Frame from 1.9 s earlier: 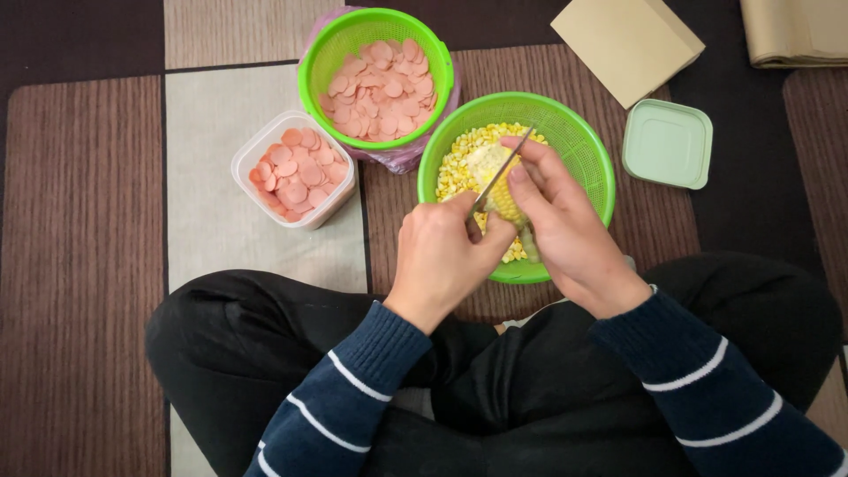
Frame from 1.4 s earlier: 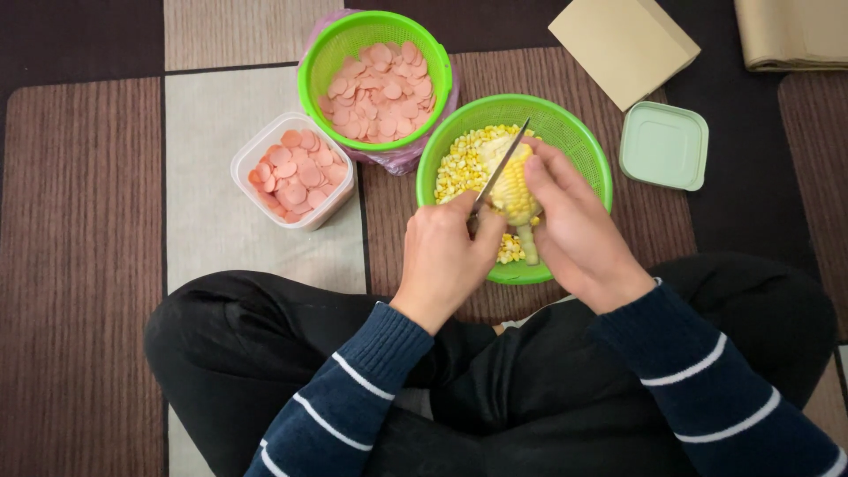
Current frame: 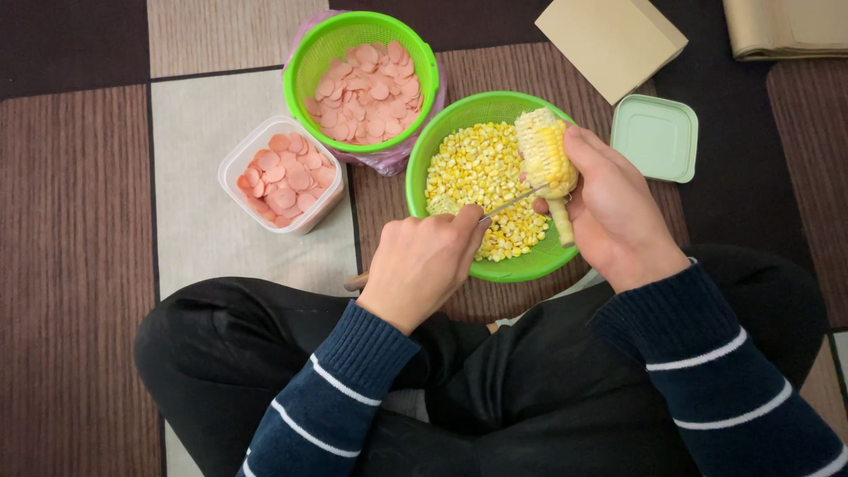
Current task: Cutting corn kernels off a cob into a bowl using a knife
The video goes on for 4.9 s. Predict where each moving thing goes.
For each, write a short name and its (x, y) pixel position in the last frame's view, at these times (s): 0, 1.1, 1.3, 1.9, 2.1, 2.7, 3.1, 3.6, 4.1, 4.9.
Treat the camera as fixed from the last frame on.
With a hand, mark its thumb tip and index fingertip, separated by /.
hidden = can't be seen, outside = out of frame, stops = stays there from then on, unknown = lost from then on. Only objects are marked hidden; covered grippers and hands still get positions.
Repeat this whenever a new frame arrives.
small kitchen knife: (488, 216) (491, 215) (488, 215) (488, 217) (492, 217) (463, 194) (470, 198) stops
partly cut corn cob with stalk: (547, 159) (547, 158) (542, 159) (540, 160) (541, 157) (502, 176) (489, 181) (510, 177) (496, 183) (507, 173)
left hand: (477, 231)/(470, 224) (468, 240)/(467, 242) (460, 239)/(463, 242) (473, 234)/(465, 241) (486, 228)/(471, 243) (493, 208)/(482, 205) (482, 221)/(473, 223) (481, 214)/(486, 214) (491, 222)/(481, 220) (492, 206)/(483, 219)
right hand: (569, 130)/(551, 121) (572, 137)/(561, 127) (563, 135)/(555, 119) (562, 138)/(545, 126) (565, 141)/(543, 128) (521, 148)/(510, 132) (498, 167)/(493, 138) (534, 151)/(520, 135) (507, 165)/(502, 139) (532, 148)/(512, 130)

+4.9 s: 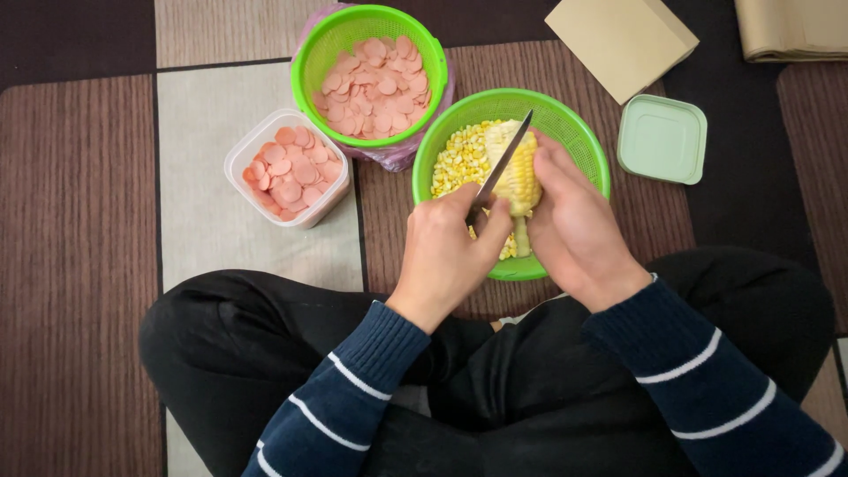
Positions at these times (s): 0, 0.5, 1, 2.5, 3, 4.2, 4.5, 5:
small kitchen knife: (482, 196) (476, 196) (473, 197) (455, 188) (449, 183) (495, 196) stops
partly cut corn cob with stalk: (515, 172) (540, 164) (524, 163) (508, 152) (508, 153) (571, 113) (569, 114) (567, 121)
left hand: (500, 205)/(490, 218) (502, 213)/(497, 211) (514, 206)/(493, 216) (493, 205)/(473, 217) (479, 200)/(465, 212) (499, 215)/(481, 218) (496, 215)/(475, 220) (490, 220)/(480, 228)
right hand: (542, 147)/(521, 128) (563, 133)/(529, 119) (553, 148)/(531, 115) (501, 201)/(519, 108) (496, 204)/(527, 98) (531, 158)/(622, 63) (528, 159)/(615, 66) (525, 161)/(607, 78)

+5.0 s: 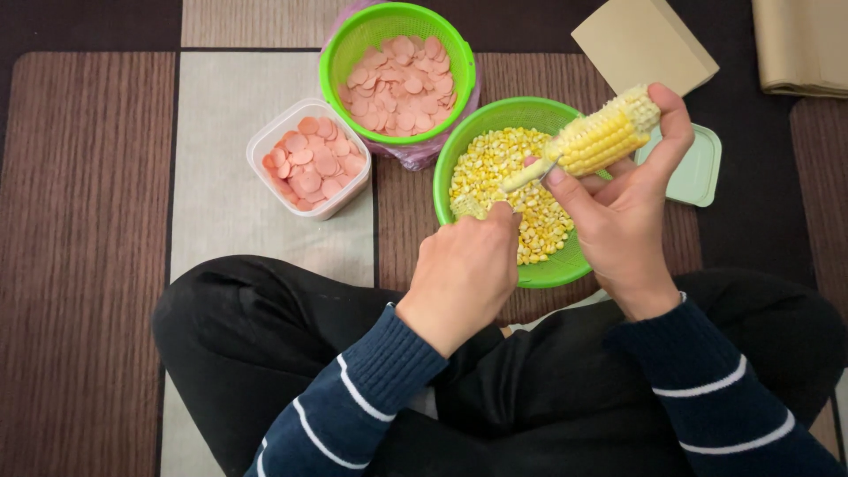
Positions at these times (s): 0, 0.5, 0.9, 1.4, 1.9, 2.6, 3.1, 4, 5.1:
small kitchen knife: (514, 200) (521, 206) (525, 208) (519, 207) (485, 177) (494, 181) (492, 171) (487, 175) (487, 190)
partly cut corn cob with stalk: (600, 135) (597, 141) (598, 147) (591, 153) (542, 161) (537, 165) (544, 165) (538, 169) (535, 170)
left hand: (511, 227)/(499, 235) (496, 241)/(502, 240) (503, 238)/(509, 243) (497, 242)/(499, 241) (508, 202)/(500, 192) (499, 208)/(500, 185) (503, 198)/(502, 189) (514, 213)/(501, 201) (506, 211)/(489, 218)
right hand: (553, 171)/(646, 97) (554, 175)/(644, 102) (554, 180)/(638, 111) (548, 186)/(626, 118) (511, 208)/(563, 112) (512, 217)/(554, 114) (517, 212)/(560, 118) (517, 221)/(551, 122) (513, 222)/(547, 121)

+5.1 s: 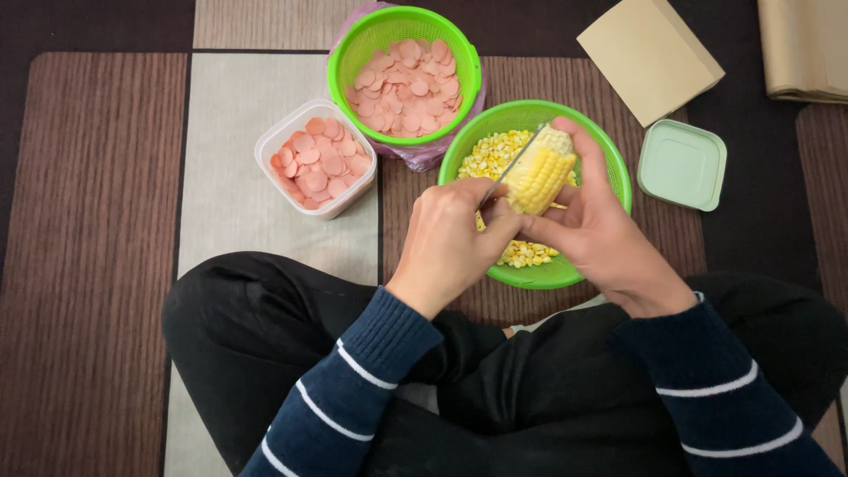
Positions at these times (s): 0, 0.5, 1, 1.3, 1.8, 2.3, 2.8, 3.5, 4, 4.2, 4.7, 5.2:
small kitchen knife: (490, 191) (483, 190) (498, 175) (529, 200) (530, 218) (528, 215) (522, 216) (525, 213) (517, 205) (514, 203) (512, 204) (513, 185)
partly cut corn cob with stalk: (538, 172) (570, 164) (572, 161) (617, 142) (615, 149) (608, 151) (598, 159) (593, 167) (581, 171) (578, 170) (586, 168) (577, 173)
left hand: (508, 212)/(492, 219) (503, 205)/(516, 206) (514, 205)/(511, 187) (526, 222)/(521, 205) (526, 237)/(506, 241) (499, 237)/(499, 237) (491, 237)/(495, 244) (501, 244)/(504, 247) (498, 234)/(501, 243) (493, 232)/(481, 217) (489, 232)/(491, 236) (526, 202)/(521, 184)
right hand: (516, 223)/(550, 124) (567, 205)/(589, 117) (573, 199)/(589, 114) (603, 166)/(657, 103) (607, 164)/(655, 115) (598, 159)/(639, 106) (588, 166)/(627, 125) (581, 175)/(623, 149) (563, 181)/(616, 166) (560, 183)/(612, 167) (577, 177)/(619, 159) (574, 186)/(573, 155)

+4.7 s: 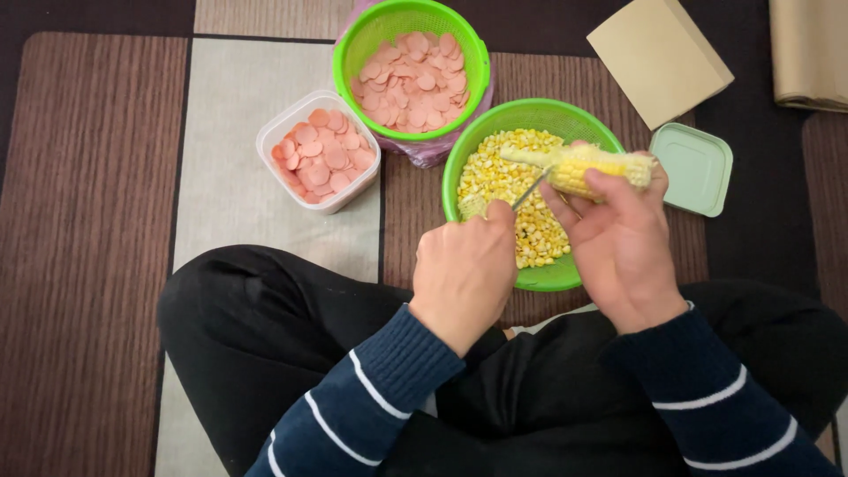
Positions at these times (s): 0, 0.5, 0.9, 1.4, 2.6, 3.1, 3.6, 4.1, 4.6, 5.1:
small kitchen knife: (517, 204) (520, 185) (540, 203) (527, 196) (479, 184) (480, 179) (537, 197) (544, 220) (544, 224) (541, 227)
partly cut corn cob with stalk: (594, 170) (585, 175) (569, 172) (581, 172) (679, 160) (667, 149) (630, 192) (631, 205) (633, 208) (617, 208)
left hand: (492, 232)/(494, 236) (533, 203)/(528, 184) (518, 218)/(520, 200) (529, 211)/(530, 183) (485, 208)/(493, 194) (477, 200)/(480, 165) (531, 219)/(531, 189) (535, 238)/(522, 226) (536, 240)/(521, 228) (505, 254)/(513, 241)
right hand: (585, 179)/(628, 163) (582, 188)/(581, 156) (568, 183)/(583, 157) (573, 183)/(595, 154) (700, 148)/(673, 142) (720, 124)/(669, 117) (655, 147)/(603, 156) (659, 151)/(600, 153) (657, 156)/(601, 155) (643, 167)/(610, 165)

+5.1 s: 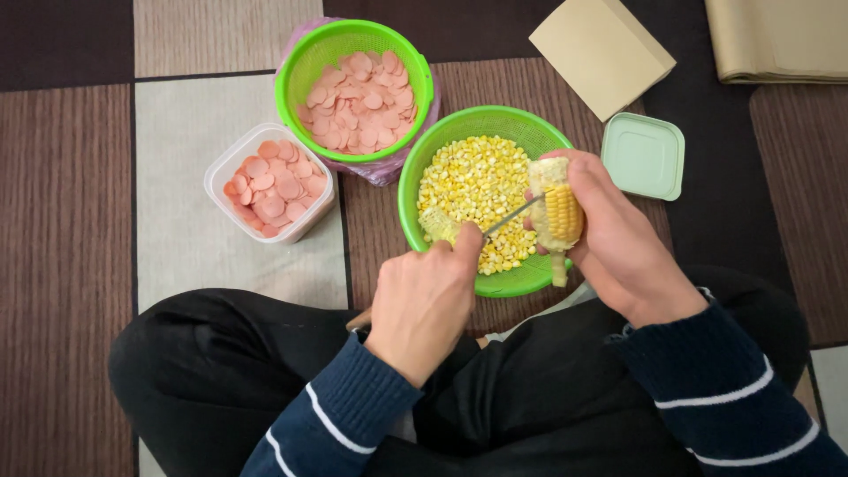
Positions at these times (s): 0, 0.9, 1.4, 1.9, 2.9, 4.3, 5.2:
small kitchen knife: (488, 233) (494, 225) (491, 225) (490, 231) (475, 236) (487, 241) (463, 234)
partly cut corn cob with stalk: (556, 207) (540, 199) (545, 203) (531, 211) (546, 220) (552, 214) (560, 204)
left hand: (455, 265)/(462, 251) (472, 256)/(471, 252) (480, 246)/(465, 254) (472, 259)/(464, 261) (464, 249)/(452, 257) (456, 268)/(458, 266) (472, 244)/(448, 256)
right hand: (575, 164)/(545, 165) (572, 159)/(507, 157) (575, 160)/(523, 173) (555, 174)/(513, 176) (562, 176)/(537, 185) (573, 163)/(538, 170) (582, 156)/(552, 158)

